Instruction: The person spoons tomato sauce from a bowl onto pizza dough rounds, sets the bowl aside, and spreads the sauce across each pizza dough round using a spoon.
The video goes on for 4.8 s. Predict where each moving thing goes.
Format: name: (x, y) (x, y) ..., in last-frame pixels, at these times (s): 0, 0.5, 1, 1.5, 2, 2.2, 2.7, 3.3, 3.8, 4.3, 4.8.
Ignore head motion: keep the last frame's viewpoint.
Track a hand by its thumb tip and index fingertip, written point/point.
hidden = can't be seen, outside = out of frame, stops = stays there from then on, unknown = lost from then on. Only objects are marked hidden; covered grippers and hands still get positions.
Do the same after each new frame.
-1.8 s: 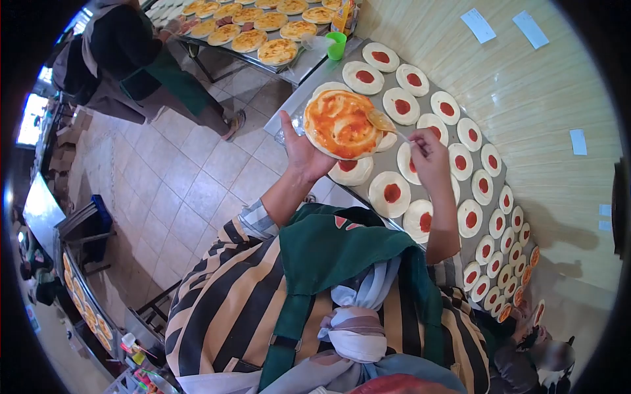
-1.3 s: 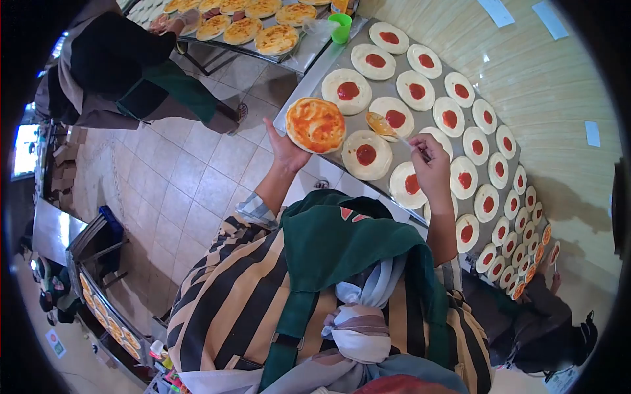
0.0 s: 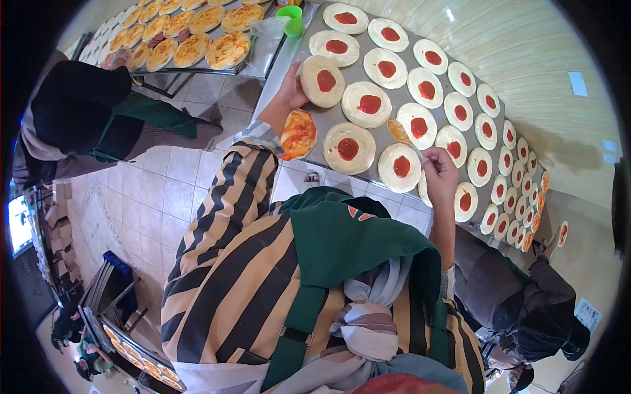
metal spoon: (407, 141) (376, 117) (358, 97) (332, 103) (340, 116) (328, 130) (338, 80) (358, 91) (361, 72) (336, 110) (366, 103)
pizza dough round with sauce: (322, 81) (318, 77) (323, 101) hidden hidden hidden (322, 113) (316, 108) stops
left hand: (298, 61)/(320, 68) (276, 59)/(314, 61) (255, 93)/(320, 78) unknown
right hand: (425, 159)/(424, 154) (398, 132)/(397, 127) (382, 110)/(379, 103) (364, 118)/(361, 109) (378, 121)/(372, 116) (368, 128)/(364, 122) (367, 97)/(364, 92) (394, 100)/(392, 96) (393, 91)/(392, 86) (377, 118)/(373, 114) (400, 118)/(399, 112)

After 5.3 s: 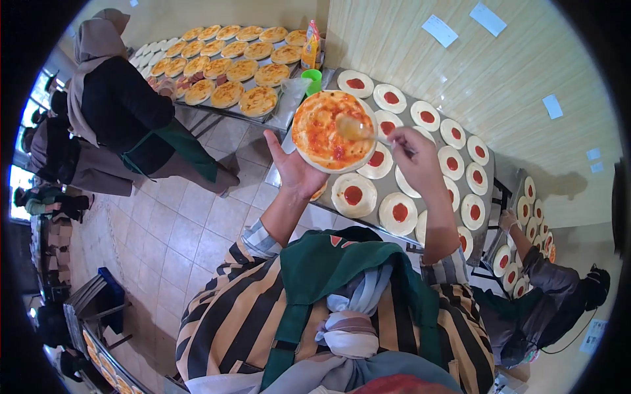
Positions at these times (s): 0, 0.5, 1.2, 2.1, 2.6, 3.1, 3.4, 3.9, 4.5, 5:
metal spoon: (367, 134) (380, 131) (333, 146) (398, 163) (400, 154) (410, 156) (411, 156) (396, 141) (348, 132) (352, 130)
right hand: (398, 144)/(396, 138) (409, 135)/(405, 129) (364, 148)/(361, 144) (415, 178)/(414, 173) (415, 170)/(415, 166) (423, 172)/(423, 167) (423, 171)/(423, 166) (412, 155)/(412, 151) (371, 138)/(368, 133) (378, 139)/(375, 133)

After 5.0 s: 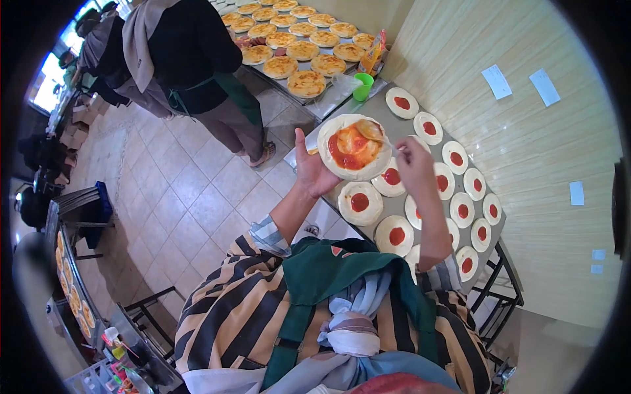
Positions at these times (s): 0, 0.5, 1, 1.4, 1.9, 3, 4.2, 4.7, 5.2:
metal spoon: (381, 138) (377, 172) (397, 205) (395, 202) (393, 205) (434, 213) (412, 215) (411, 215) (433, 206)
pizza dough round with sauce: hidden hidden hidden (389, 227) (395, 230) (398, 221) (383, 210) (380, 208) hidden
right hand: (402, 155)/(401, 149) (403, 183)/(401, 178) (427, 209)/(424, 203) (423, 210)/(421, 204) (419, 215)/(417, 211) (459, 217)/(459, 212) (436, 225)/(434, 220) (435, 227)/(433, 221) (456, 216)/(455, 211)

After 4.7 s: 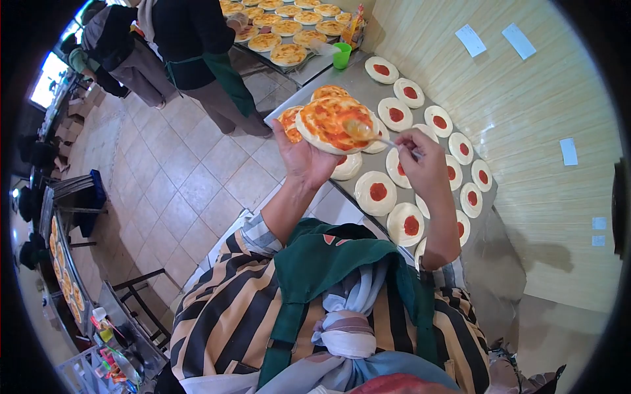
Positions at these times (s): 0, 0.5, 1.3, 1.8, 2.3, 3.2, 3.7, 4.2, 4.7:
metal spoon: (375, 137) (398, 128) (377, 125) (376, 135) (361, 148) (393, 114) (398, 123) (406, 123) (412, 135)
pizza dough round with sauce: (337, 125) hidden hidden hidden (362, 144) (352, 89) (364, 86) stops
right hand: (402, 149)/(400, 143) (425, 137)/(424, 132) (407, 132)/(404, 125) (405, 143)/(402, 136) (392, 148)/(389, 143) (407, 130)/(407, 126) (407, 139)/(409, 134) (413, 137)/(414, 133) (418, 149)/(420, 146)

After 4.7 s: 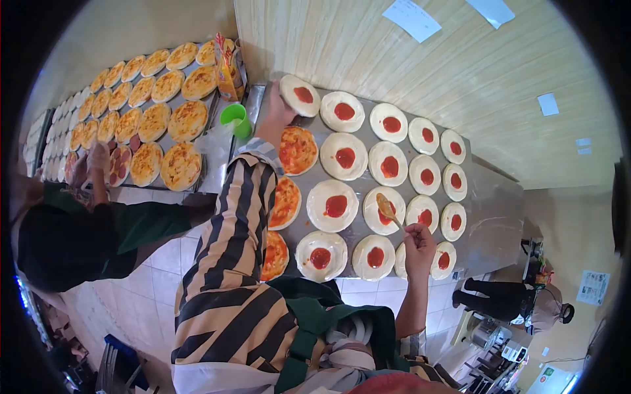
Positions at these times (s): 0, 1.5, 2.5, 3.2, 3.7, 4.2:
metal spoon: (392, 216) (413, 267) (416, 269) (436, 267) (420, 280) (419, 297)
pizza dough round with sauce: (300, 96) (379, 267) (403, 290) hidden hidden hidden
left hand: (276, 80)/(296, 81) (305, 282)/(370, 243) (344, 330)/(398, 270) unknown
right hand: (408, 234)/(407, 229) (436, 274)/(436, 271) (434, 277)/(434, 275) (454, 271)/(455, 271) (442, 284)/(442, 282) (440, 297)/(439, 296)

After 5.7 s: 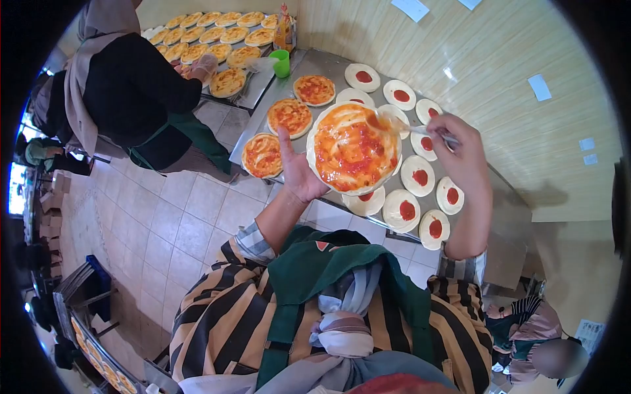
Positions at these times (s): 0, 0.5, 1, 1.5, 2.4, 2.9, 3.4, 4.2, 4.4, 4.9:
metal spoon: (404, 126) (363, 135) (372, 149) (372, 167) (363, 129) (394, 124) (386, 132) (418, 120) (408, 93) (388, 108)
pizza dough round with sauce: hidden hidden (353, 151) (356, 156) (358, 149) (360, 144) (367, 120) (369, 112) (363, 107) (337, 61)
right hand: (434, 136)/(433, 128) (396, 141)/(393, 136) (403, 163)/(401, 155) (401, 163)/(399, 157) (394, 145)/(392, 139) (412, 141)/(413, 136) (405, 154)/(404, 140) (441, 143)/(441, 136) (428, 112)/(429, 106) (405, 125)/(406, 122)

